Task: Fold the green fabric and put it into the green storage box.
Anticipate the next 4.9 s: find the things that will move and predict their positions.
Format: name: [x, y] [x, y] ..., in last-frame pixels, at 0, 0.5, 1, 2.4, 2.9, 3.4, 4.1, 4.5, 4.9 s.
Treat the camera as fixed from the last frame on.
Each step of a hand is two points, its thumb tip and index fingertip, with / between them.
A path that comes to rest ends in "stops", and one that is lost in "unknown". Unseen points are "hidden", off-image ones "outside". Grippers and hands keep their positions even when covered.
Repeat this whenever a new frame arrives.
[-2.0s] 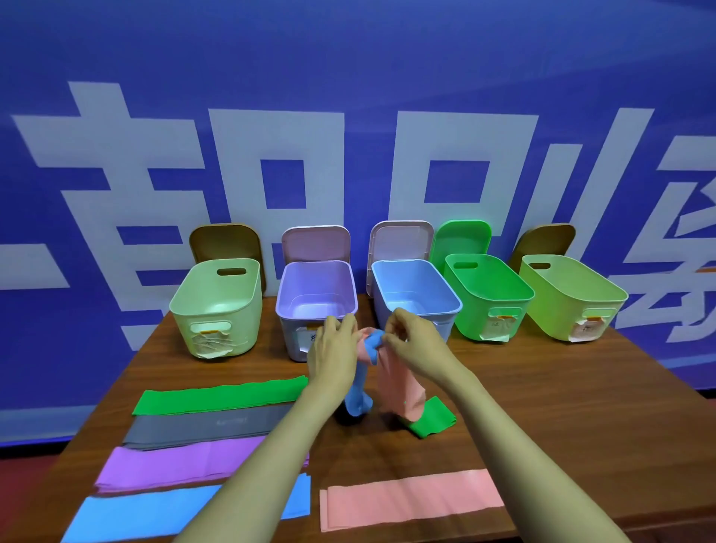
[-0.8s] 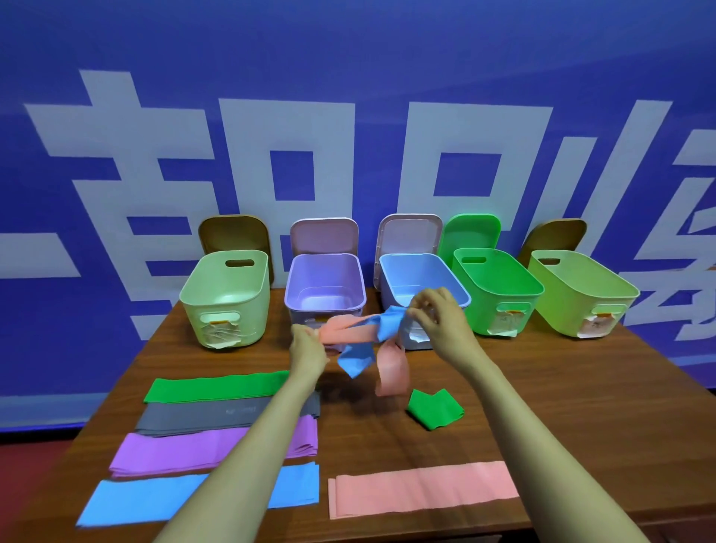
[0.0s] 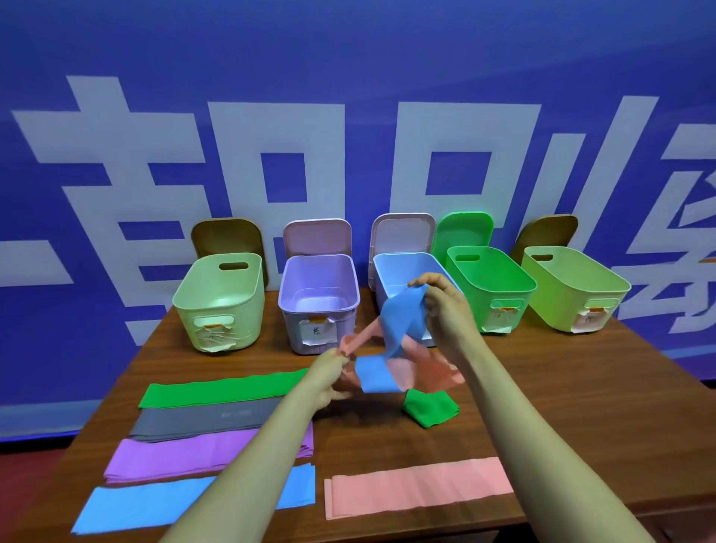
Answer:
pink fabric band: [412, 360] [388, 363] [381, 393] [372, 306] [381, 347] [382, 351] [374, 368] [385, 347] [409, 305]
blue fabric band: [396, 334] [385, 348] [371, 372] [387, 389] stops
left hand: [349, 362]/[359, 355] [337, 306]/[341, 306] [352, 309]/[359, 314] [391, 274]/[393, 262] [347, 327]/[344, 310] [347, 355]/[341, 324] [370, 308]/[371, 295] [395, 303]/[372, 281] [385, 353]/[384, 342]
right hand: [423, 297]/[415, 290] [446, 331]/[437, 338] [382, 355]/[374, 354] [396, 295]/[390, 273] [412, 278]/[403, 279] [410, 273]/[409, 282] [411, 313]/[417, 329] [402, 279]/[406, 286] [433, 232]/[431, 242]

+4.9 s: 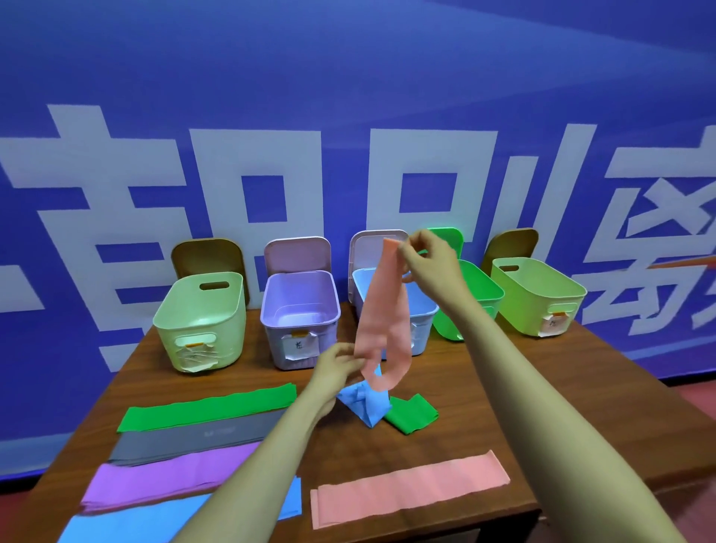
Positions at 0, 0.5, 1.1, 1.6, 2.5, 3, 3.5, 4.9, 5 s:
pink fabric band: [386, 313] [388, 333] [367, 360] [387, 342] [409, 482] [409, 487] [420, 486] [408, 487] [408, 487]
blue fabric band: [367, 401] [367, 401] [367, 401] [367, 401] [367, 401] [367, 401] [367, 401] [347, 373] [352, 374]
left hand: [365, 361]/[364, 351] [363, 388]/[364, 377] [372, 286]/[373, 285] [382, 405]/[382, 391] [345, 491]/[334, 481] [351, 494]/[338, 478] [355, 494]/[375, 481] [323, 384]/[325, 380] [316, 391]/[322, 388]
right hand: [404, 245]/[403, 255] [400, 253]/[399, 261] [379, 275]/[377, 279] [421, 259]/[417, 269] [493, 447]/[501, 458] [492, 461]/[497, 454] [484, 475]/[494, 475] [366, 349]/[366, 350] [366, 324]/[365, 325]

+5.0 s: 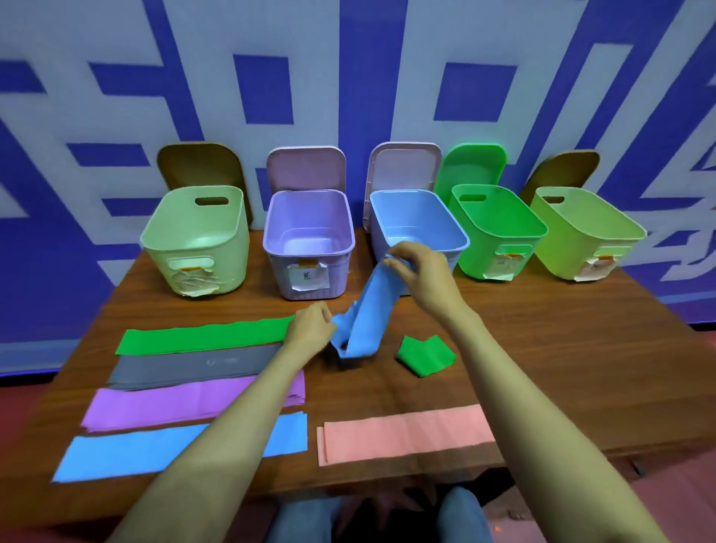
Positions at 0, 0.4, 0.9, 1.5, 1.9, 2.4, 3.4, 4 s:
blue fabric band: [367, 317] [370, 273] [377, 277] [400, 284] [418, 361] [424, 441] [277, 404] [181, 448]
left hand: [325, 327]/[332, 325] [373, 222]/[370, 206] [396, 181]/[387, 162] [351, 335]/[345, 325] [342, 385]/[338, 374] [344, 433]/[339, 414] [185, 404]/[173, 386] [68, 451]/[67, 427]
right hand: [387, 260]/[385, 261] [366, 182]/[364, 184] [386, 118]/[384, 123] [491, 183]/[488, 187] [516, 308]/[515, 306] [524, 412]/[521, 398] [382, 381]/[380, 366] [290, 429]/[291, 413]

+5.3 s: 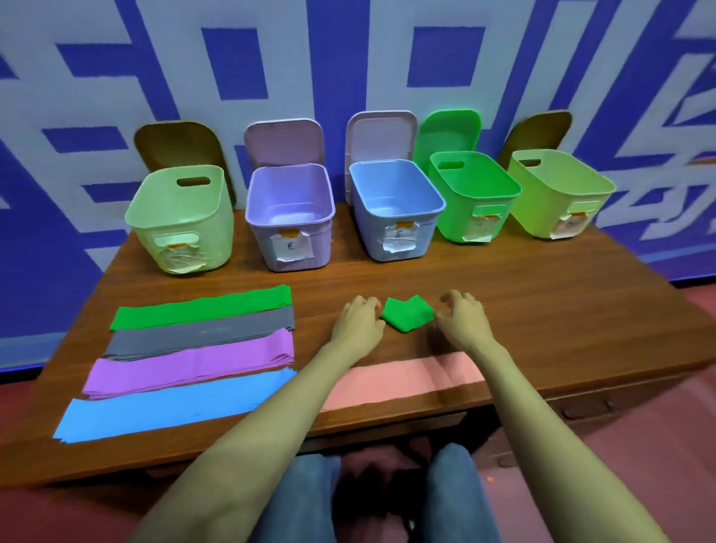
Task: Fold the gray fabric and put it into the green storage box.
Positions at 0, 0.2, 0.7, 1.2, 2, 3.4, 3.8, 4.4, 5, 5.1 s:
green fabric band: [407, 313] [407, 313] [406, 294] [386, 249] [392, 256] [361, 185] [318, 241] [218, 306] [195, 305] [195, 306]
left hand: [380, 318]/[378, 306] [395, 314]/[387, 305] [399, 304]/[393, 298] [387, 252]/[383, 240] [331, 235]/[339, 223] [361, 233]/[363, 219] [264, 295]/[264, 293] [149, 316]/[130, 306] [129, 316]/[109, 308] [129, 319]/[110, 311]
right hand: [439, 314]/[443, 302] [428, 307]/[439, 302] [425, 259]/[415, 257] [402, 204]/[384, 202] [387, 237]/[380, 234] [400, 59]/[399, 58] [397, 171]/[394, 154] [313, 294]/[306, 293] [278, 291]/[271, 290] [278, 294]/[272, 294]

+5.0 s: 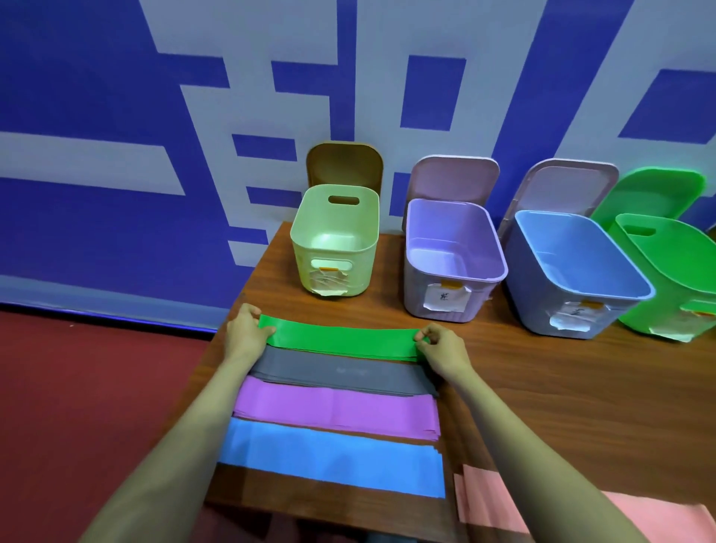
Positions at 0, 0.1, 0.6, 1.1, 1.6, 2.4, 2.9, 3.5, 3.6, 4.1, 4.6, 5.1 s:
gray fabric bands: [341, 372] [341, 372] [341, 372] [341, 372] [341, 375] [351, 378] [367, 373] [384, 377] [406, 379] [402, 380] [535, 415] [535, 394]
left hand: [273, 330]/[257, 317] [271, 332]/[256, 320] [269, 331]/[256, 316] [262, 347]/[249, 334] [264, 361]/[245, 369] [305, 329]/[294, 317] [425, 363]/[412, 347] [408, 370]/[418, 368] [386, 362]/[389, 356] [379, 366]/[365, 380] [531, 374]/[511, 330] [530, 415]/[518, 379]
right hand: [423, 344]/[416, 341] [420, 346]/[414, 345] [418, 348]/[419, 342] [430, 357]/[436, 346] [436, 378]/[431, 378] [426, 386]/[428, 384] [436, 383]/[427, 381] [430, 376]/[429, 378] [430, 380]/[432, 382] [438, 374]/[435, 378] [541, 376]/[535, 339] [555, 344]/[544, 331]

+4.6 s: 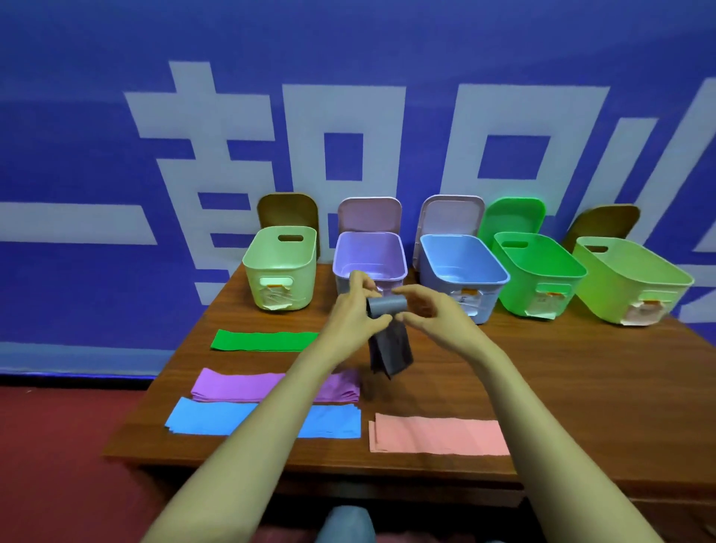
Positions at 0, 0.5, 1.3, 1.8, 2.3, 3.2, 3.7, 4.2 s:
gray fabric bands: [388, 336] [391, 327] [332, 235] [288, 244] [287, 284] [288, 267] stops
left hand: [391, 316]/[375, 289] [398, 348]/[389, 325] [332, 245]/[321, 243] [284, 252]/[268, 247] [285, 286]/[272, 283] [277, 247]/[277, 244] [312, 304]/[312, 295] [306, 380]/[306, 381]
right hand: [396, 316]/[389, 292] [401, 294]/[396, 288] [338, 213]/[337, 209] [294, 226]/[295, 224] [287, 266]/[293, 265] [297, 227]/[290, 219] [351, 289]/[346, 283] [352, 371]/[363, 366]

